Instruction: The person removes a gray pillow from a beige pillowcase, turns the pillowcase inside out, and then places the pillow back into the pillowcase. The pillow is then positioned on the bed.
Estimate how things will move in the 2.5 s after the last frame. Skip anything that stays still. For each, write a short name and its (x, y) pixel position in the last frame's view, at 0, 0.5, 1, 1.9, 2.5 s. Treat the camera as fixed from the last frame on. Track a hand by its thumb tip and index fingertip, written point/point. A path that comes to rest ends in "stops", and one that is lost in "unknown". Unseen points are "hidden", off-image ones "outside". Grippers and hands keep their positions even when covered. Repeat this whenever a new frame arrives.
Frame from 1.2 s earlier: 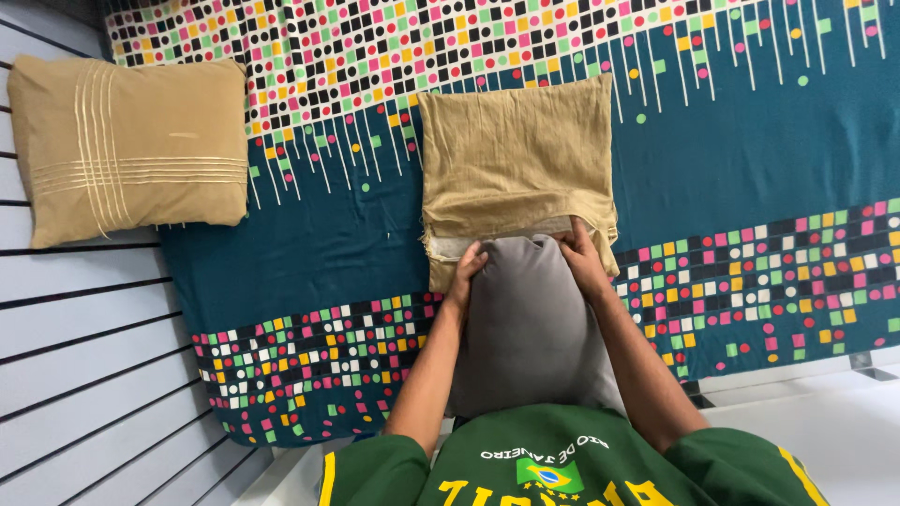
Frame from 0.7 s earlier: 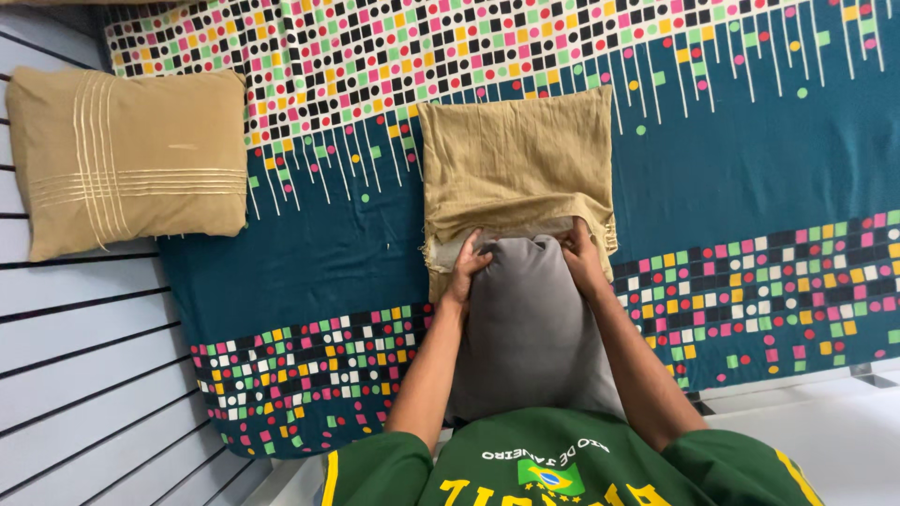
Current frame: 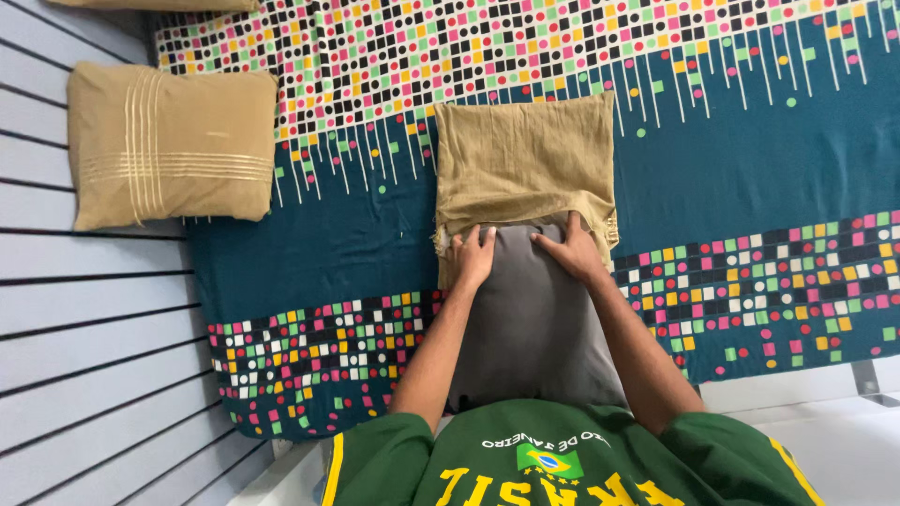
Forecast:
gray pillow: (530, 318) (532, 318) (532, 319) (524, 267) (529, 274)
beige wrinkled pillowcase: (525, 180) (524, 180) (523, 181) (521, 155) (521, 155)
left hand: (497, 229)/(476, 224) (501, 228)/(504, 241) (509, 237)/(488, 214) (503, 183)/(508, 193) (517, 193)/(509, 166)
right hand: (535, 239)/(570, 216) (550, 232)/(570, 211) (547, 231)/(550, 217) (540, 181)/(540, 177) (542, 192)/(542, 182)

